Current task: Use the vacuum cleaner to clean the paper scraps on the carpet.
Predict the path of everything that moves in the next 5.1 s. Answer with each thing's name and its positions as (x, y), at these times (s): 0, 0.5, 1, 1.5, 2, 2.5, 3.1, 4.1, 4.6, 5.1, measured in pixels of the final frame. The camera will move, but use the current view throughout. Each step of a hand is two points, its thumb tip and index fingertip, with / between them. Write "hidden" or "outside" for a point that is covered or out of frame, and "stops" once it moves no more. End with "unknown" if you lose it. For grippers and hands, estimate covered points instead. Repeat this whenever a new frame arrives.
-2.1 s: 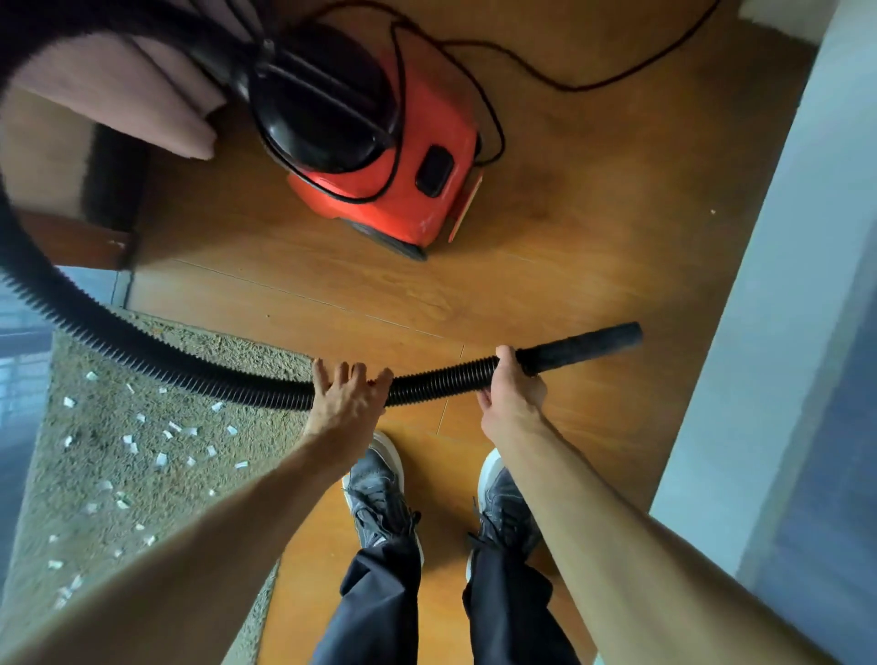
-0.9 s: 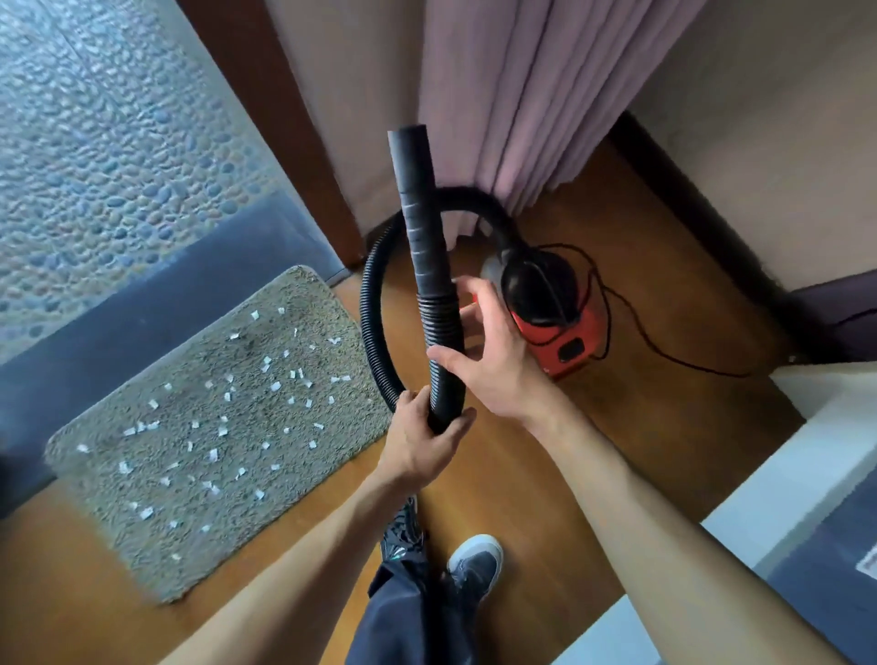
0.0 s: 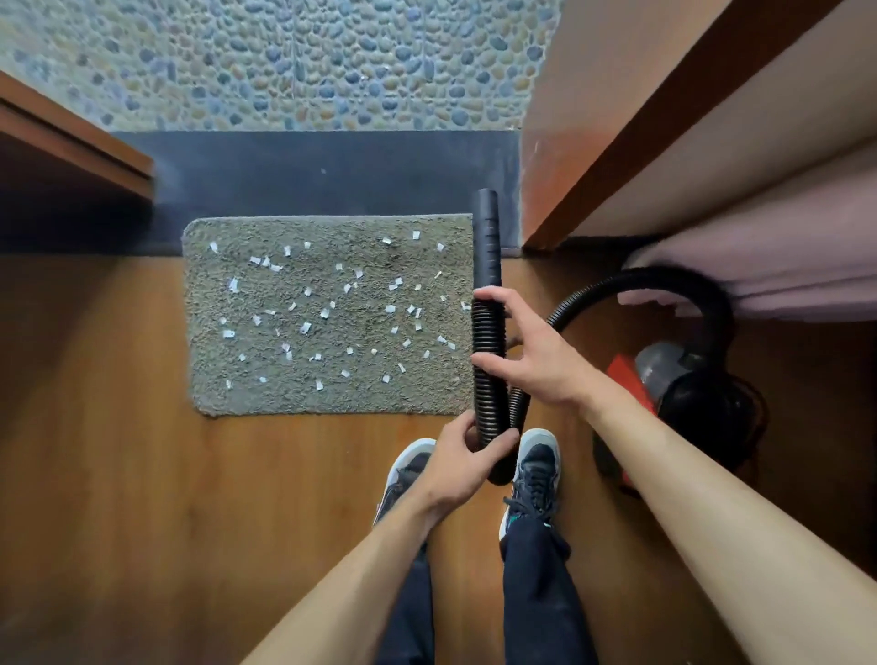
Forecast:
black ribbed vacuum hose: (491, 398) (490, 427) (500, 440) (490, 436) (531, 443) (539, 457) (526, 442) (500, 483) (482, 482) (468, 461)
left hand: (513, 436)/(507, 435) (508, 454)/(455, 394) (513, 449)/(479, 385) (508, 455)/(489, 391) (544, 453)/(530, 396) (544, 446)/(532, 394) (540, 453)/(530, 399) (513, 492)/(491, 438) (494, 490)/(472, 438) (480, 470)/(461, 419)
right hand: (473, 357)/(473, 296) (471, 386)/(460, 351) (478, 384)/(469, 350) (474, 376)/(467, 351) (593, 455)/(594, 460) (643, 453)/(697, 489) (565, 409)/(569, 393) (466, 425)/(465, 401) (454, 428)/(451, 408) (445, 407)/(441, 390)

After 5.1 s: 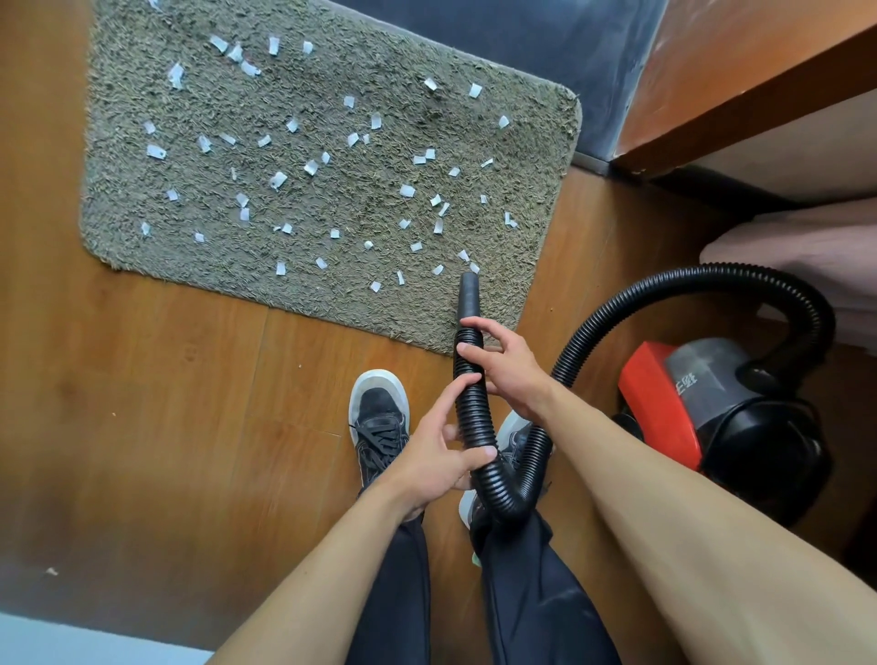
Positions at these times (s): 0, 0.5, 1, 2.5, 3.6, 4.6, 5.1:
black ribbed vacuum hose: (477, 432) (461, 414) (472, 405) (395, 430) (426, 415) (420, 382) (412, 371)
left hand: (495, 452)/(484, 374) (477, 429)/(469, 355) (488, 422)/(482, 346) (404, 449)/(385, 372) (436, 427)/(425, 354) (429, 392)/(417, 319) (422, 381)/(409, 310)
right hand: (459, 349)/(457, 324) (449, 330)/(449, 308) (461, 324)/(458, 300) (371, 351)/(365, 331) (408, 332)/(402, 309) (401, 300)/(395, 277) (393, 291)/(388, 268)

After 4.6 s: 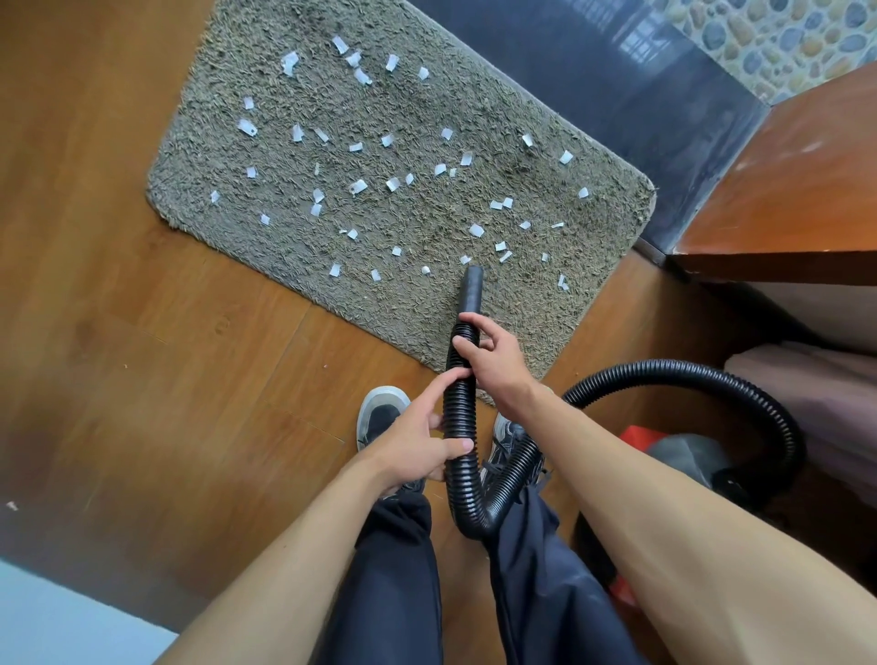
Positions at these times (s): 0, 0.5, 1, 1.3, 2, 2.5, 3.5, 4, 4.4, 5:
black ribbed vacuum hose: (460, 428) (455, 415) (487, 405) (474, 400) (459, 391) (474, 380) (474, 359) (482, 378) (486, 359) (487, 348)
left hand: (472, 442)/(478, 371) (467, 430)/(469, 359) (498, 416)/(511, 348) (487, 412)/(496, 342) (471, 405)/(480, 331) (485, 394)/(495, 322) (484, 368)/(490, 297) (494, 391)/(507, 322) (495, 372)/(506, 302) (499, 358)/(510, 289)
right hand: (456, 340)/(455, 316) (451, 330)/(451, 306) (490, 322)/(493, 296) (474, 314)/(475, 289) (456, 306)/(456, 281) (473, 296)/(472, 271) (469, 269)/(468, 244) (482, 296)/(482, 269) (487, 275)/(485, 249) (490, 262)/(491, 237)

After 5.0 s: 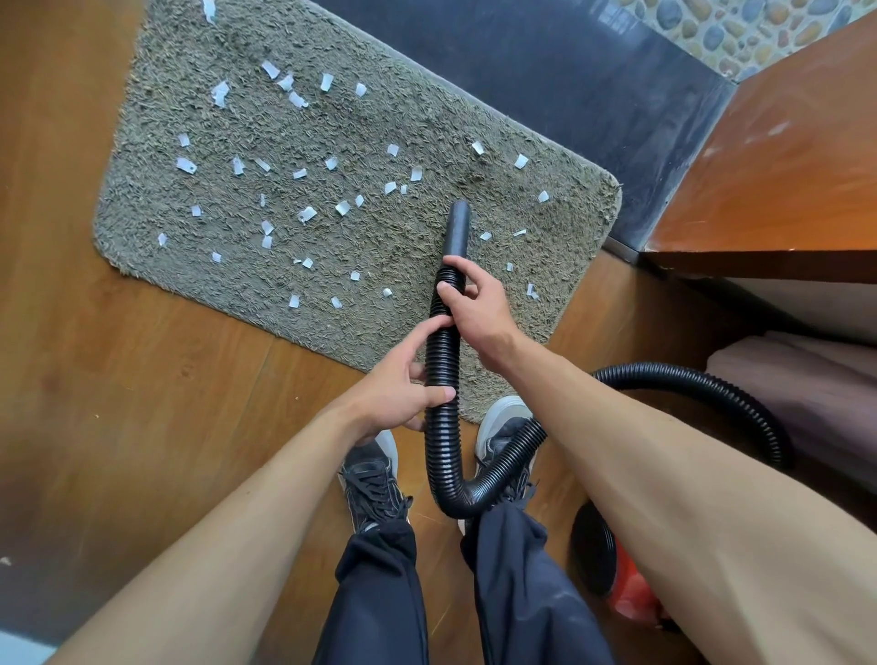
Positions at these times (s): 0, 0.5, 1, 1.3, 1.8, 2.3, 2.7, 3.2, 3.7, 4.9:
black ribbed vacuum hose: (443, 378) (448, 408) (469, 399) (459, 416) (489, 439) (499, 446) (499, 439) (511, 447) (474, 429) (476, 437)
left hand: (451, 391)/(458, 318) (459, 426)/(470, 352) (481, 414)/(496, 342) (473, 432)/(482, 359) (503, 460)/(522, 389) (515, 470)/(537, 398) (518, 459)/(541, 389) (531, 473)/(554, 403) (488, 449)/(515, 381) (486, 459)/(518, 392)
right hand: (441, 286)/(440, 259) (448, 317)/(446, 289) (470, 309)/(470, 281) (457, 322)/(456, 295) (494, 352)/(500, 325) (508, 361)/(513, 336) (503, 350)/(508, 323) (520, 362)/(524, 338) (491, 341)/(499, 316) (497, 354)/(507, 330)

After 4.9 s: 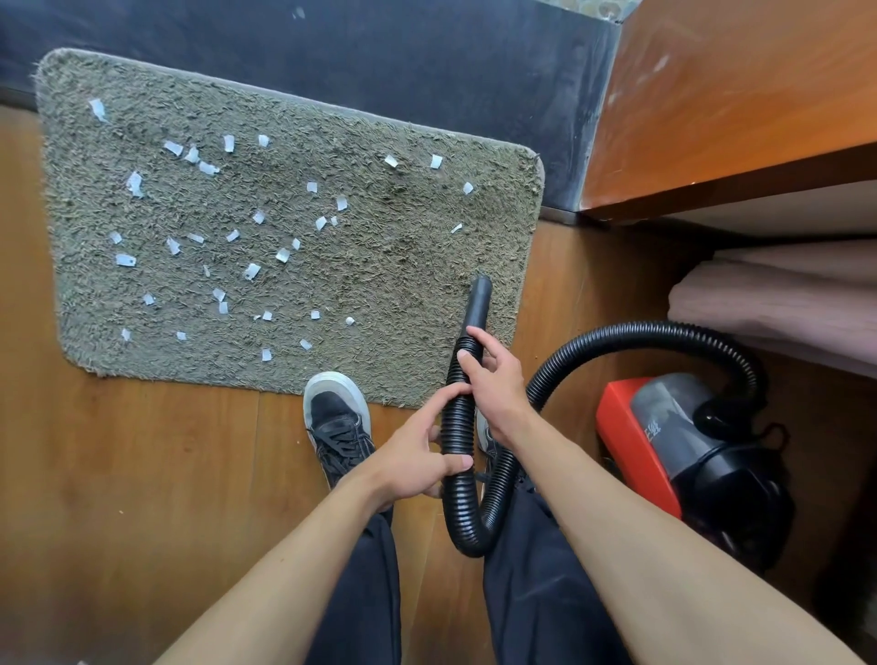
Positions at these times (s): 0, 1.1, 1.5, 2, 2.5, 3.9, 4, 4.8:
black ribbed vacuum hose: (458, 439) (445, 359) (433, 353) (440, 361) (409, 334) (427, 340) (427, 345) (372, 377)
left hand: (469, 458)/(481, 388) (455, 370)/(461, 300) (443, 368)/(444, 288) (448, 375)/(450, 290) (415, 348)/(410, 263) (434, 352)/(430, 270) (435, 358)/(431, 276) (380, 392)/(352, 318)
right hand: (460, 354)/(465, 328) (444, 270)/(444, 243) (435, 258)/(436, 230) (450, 263)/(452, 237) (409, 232)/(410, 206) (426, 239)/(425, 213) (426, 245)/(424, 218) (340, 287)/(332, 262)

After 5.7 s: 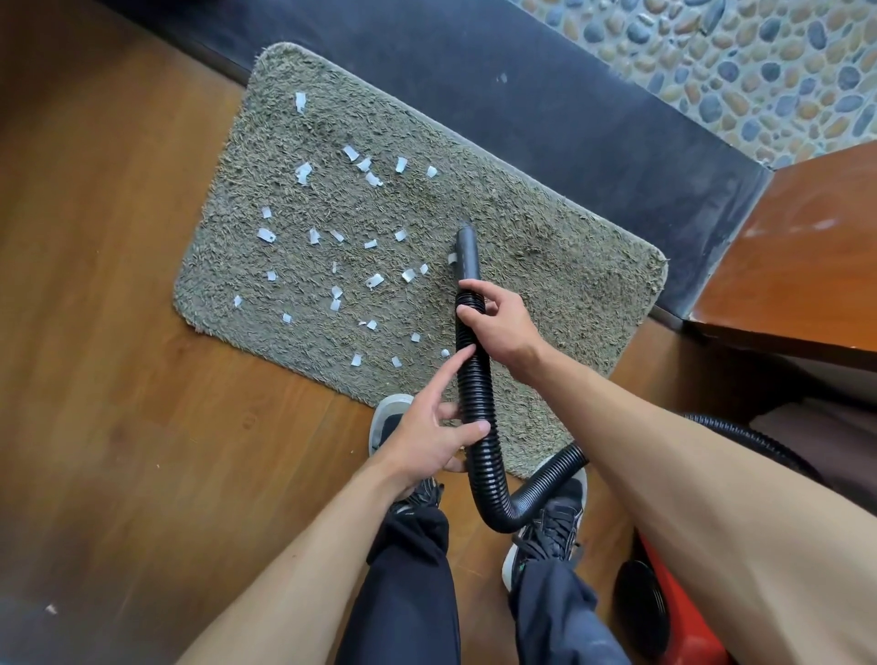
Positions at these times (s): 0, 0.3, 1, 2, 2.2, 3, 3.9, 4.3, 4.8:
black ribbed vacuum hose: (477, 407) (489, 432) (476, 435) (490, 536) (480, 532) (453, 546) (391, 530) (389, 509) (361, 493)
left hand: (488, 424)/(478, 345) (503, 453)/(495, 372) (487, 453)/(475, 374) (508, 566)/(482, 482) (497, 568)/(472, 482) (467, 575)/(434, 493) (398, 558)/(369, 478) (396, 535)/(371, 452) (364, 516)/(337, 435)
right hand: (460, 311)/(456, 286) (476, 336)/(473, 310) (459, 337)/(454, 311) (455, 435)/(445, 411) (444, 435)/(432, 410) (413, 445)/(401, 419) (352, 436)/(345, 411) (358, 413)/(355, 386) (332, 396)/(327, 370)

